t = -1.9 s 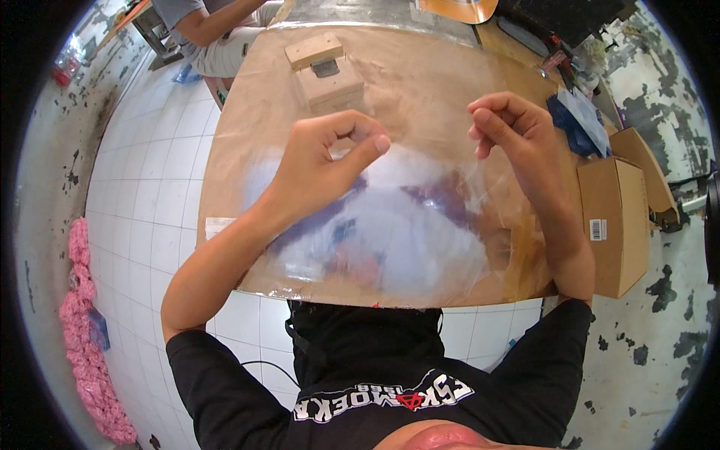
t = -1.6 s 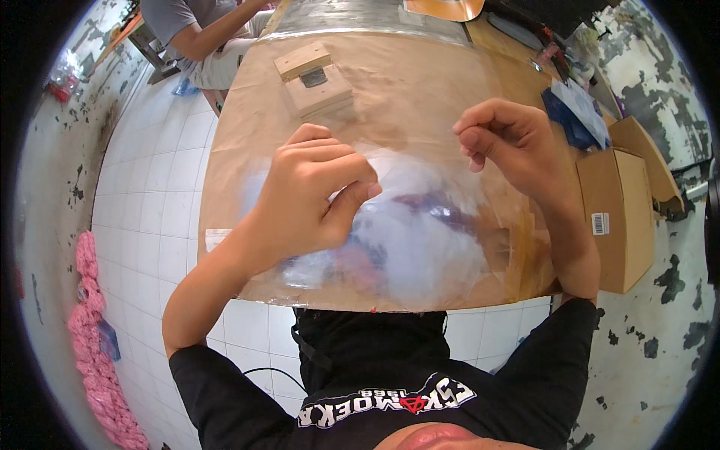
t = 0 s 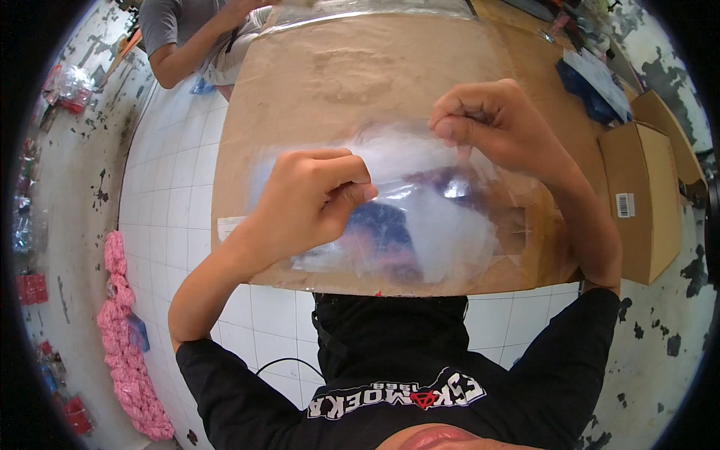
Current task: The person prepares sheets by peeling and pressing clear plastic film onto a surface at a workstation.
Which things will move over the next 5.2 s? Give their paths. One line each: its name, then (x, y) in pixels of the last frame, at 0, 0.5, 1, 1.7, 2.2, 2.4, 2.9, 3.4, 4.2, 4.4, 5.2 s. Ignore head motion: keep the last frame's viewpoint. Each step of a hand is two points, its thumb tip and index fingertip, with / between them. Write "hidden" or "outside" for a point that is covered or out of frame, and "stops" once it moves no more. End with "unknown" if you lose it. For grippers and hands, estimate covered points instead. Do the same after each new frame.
clear plastic film sheet: (407, 160) (412, 142) (411, 145) (409, 145) (407, 144) (395, 147) (390, 154) (398, 137) stops
left hand: (366, 191)/(356, 191) (365, 144)/(337, 142) (368, 143)/(372, 142) (361, 157)/(368, 155) (347, 144)/(343, 153) (331, 112)/(328, 142) (339, 112)/(342, 126) (335, 109)/(340, 119) stops
right hand: (442, 129)/(438, 129) (461, 97)/(456, 99) (452, 94)/(446, 96) (451, 97)/(445, 99) (461, 92)/(454, 93) (451, 113)/(445, 115) (439, 142)/(437, 140) (457, 73)/(446, 83) (471, 57)/(444, 83) (465, 63)/(448, 83) (459, 73)/(448, 89)

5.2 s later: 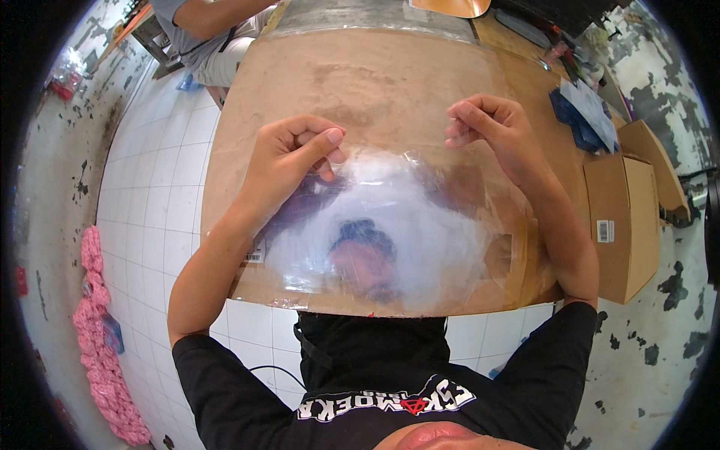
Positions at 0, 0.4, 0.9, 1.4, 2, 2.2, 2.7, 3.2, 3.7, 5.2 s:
clear plastic film sheet: (396, 163) (396, 154) (391, 154) (392, 154) (398, 159) (397, 158) (391, 156) (391, 156) (396, 165) (391, 143)
left hand: (337, 133)/(341, 137) (327, 123)/(335, 129) (325, 117)/(328, 124) (327, 122)/(336, 124) (351, 151)/(345, 133) (350, 145)/(346, 131) (327, 123)/(334, 128) (329, 125)/(331, 119) (350, 150)/(345, 134) (321, 112)/(326, 123)
right hand: (463, 104)/(450, 118) (463, 107)/(454, 113) (469, 105)/(460, 113) (461, 114)/(451, 117) (460, 114)/(452, 115) (460, 112)/(455, 114) (458, 115)/(452, 117) (463, 108)/(451, 114) (449, 131)/(439, 132) (468, 94)/(455, 108)

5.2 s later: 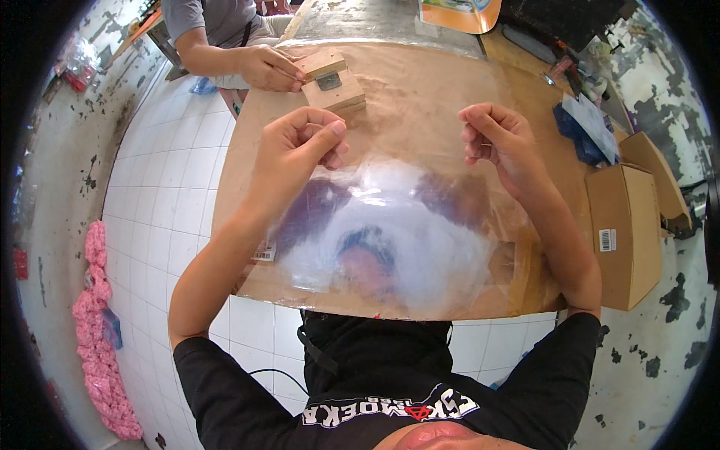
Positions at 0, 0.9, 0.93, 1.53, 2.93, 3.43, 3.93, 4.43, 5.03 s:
clear plastic film sheet: (403, 152) (341, 110) (340, 110) (339, 107) (336, 107) (336, 107) (329, 93) (329, 98) (329, 98)
left hand: (339, 120)/(342, 130) (287, 99)/(290, 115) (288, 97)/(289, 114) (285, 91)/(289, 109) (280, 93)/(281, 108) (278, 97)/(280, 107) (243, 90)/(245, 93) (381, 211)/(379, 171) (388, 204)/(386, 161)
right hand: (475, 108)/(462, 121) (376, 69)/(383, 79) (376, 68)/(383, 79) (374, 63)/(380, 74) (382, 62)/(381, 73) (382, 63)/(382, 73) (404, 46)/(401, 54) (416, 187)/(413, 159) (417, 214)/(416, 168)

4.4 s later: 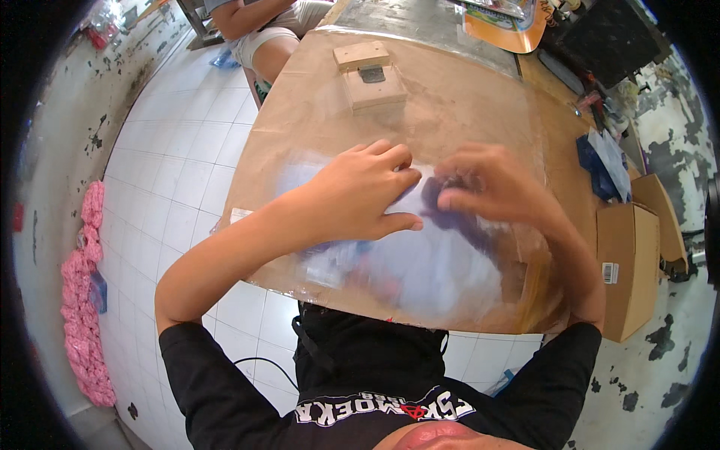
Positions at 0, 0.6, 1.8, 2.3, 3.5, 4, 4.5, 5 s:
clear plastic film sheet: hidden (418, 197) (449, 177) (441, 178) (455, 167) (446, 160) (452, 161) (455, 166)
left hand: (409, 215)/(412, 174) (417, 209)/(419, 165) (422, 161)/(423, 149) (401, 144)/(409, 141) (403, 137)/(408, 133) (405, 140)/(412, 136) (388, 127)/(387, 119) (399, 138)/(400, 133)
right hand: (447, 196)/(446, 167) (443, 223)/(448, 177) (490, 166)/(484, 163) (489, 168)/(474, 165) (518, 172)/(525, 169) (499, 151)/(485, 151) (515, 137)/(508, 137) (518, 140)/(506, 135)

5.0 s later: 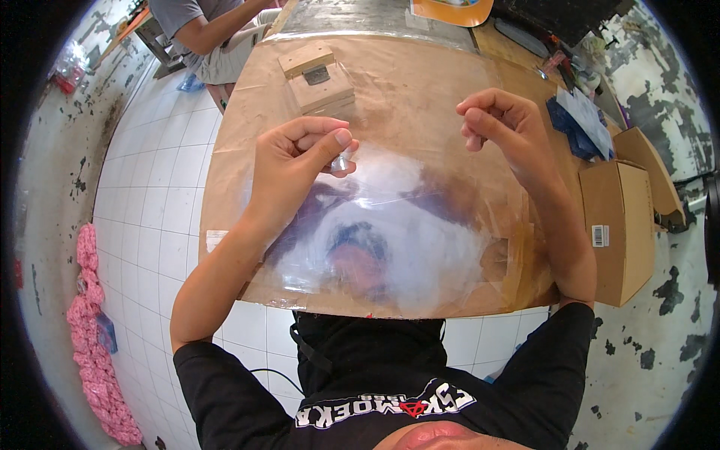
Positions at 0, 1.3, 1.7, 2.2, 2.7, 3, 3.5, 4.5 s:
left hand: (343, 135)/(346, 129) (346, 136)/(349, 129) (322, 121)/(332, 121) (346, 143)/(359, 133) (365, 164)/(367, 160) (366, 174)/(363, 175) (356, 153)/(360, 169) (354, 156)/(361, 150)
right hand: (470, 113)/(459, 110) (465, 115)/(455, 119) (470, 113)/(461, 114) (488, 96)/(476, 97) (474, 109)/(463, 107) (473, 117)/(463, 114) (494, 96)/(482, 92) (475, 107)/(463, 106)

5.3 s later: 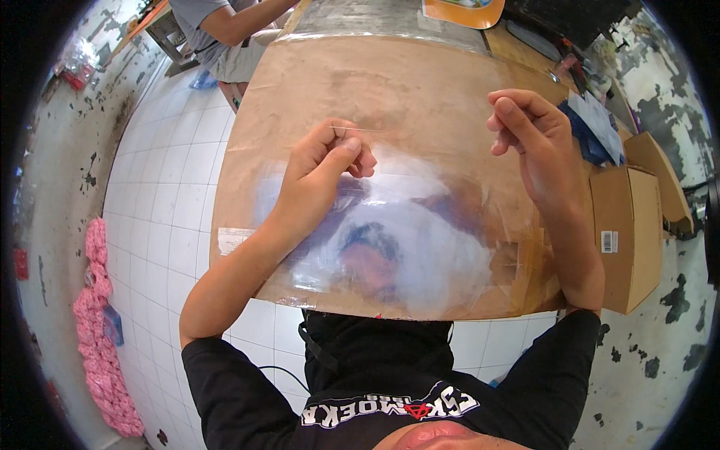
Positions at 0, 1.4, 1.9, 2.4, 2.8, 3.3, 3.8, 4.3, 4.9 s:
clear plastic film sheet: (425, 155) (417, 154) (419, 155) (405, 156) (411, 159) (404, 156) (396, 153) (408, 158) (401, 149)
left hand: (356, 141)/(363, 149) (328, 117)/(349, 154) (349, 135)/(351, 143) (313, 114)/(336, 120) (344, 125)/(345, 128) (326, 116)/(330, 120) (304, 102)/(318, 111) (349, 129)/(343, 113) (317, 112)/(315, 98)
right hand: (505, 101)/(490, 101) (513, 94)/(498, 93) (503, 100)/(490, 99) (498, 106)/(485, 106) (495, 102)/(469, 124) (493, 102)/(471, 128) (476, 117)/(469, 124) (474, 119)/(467, 125) (489, 104)/(481, 111)

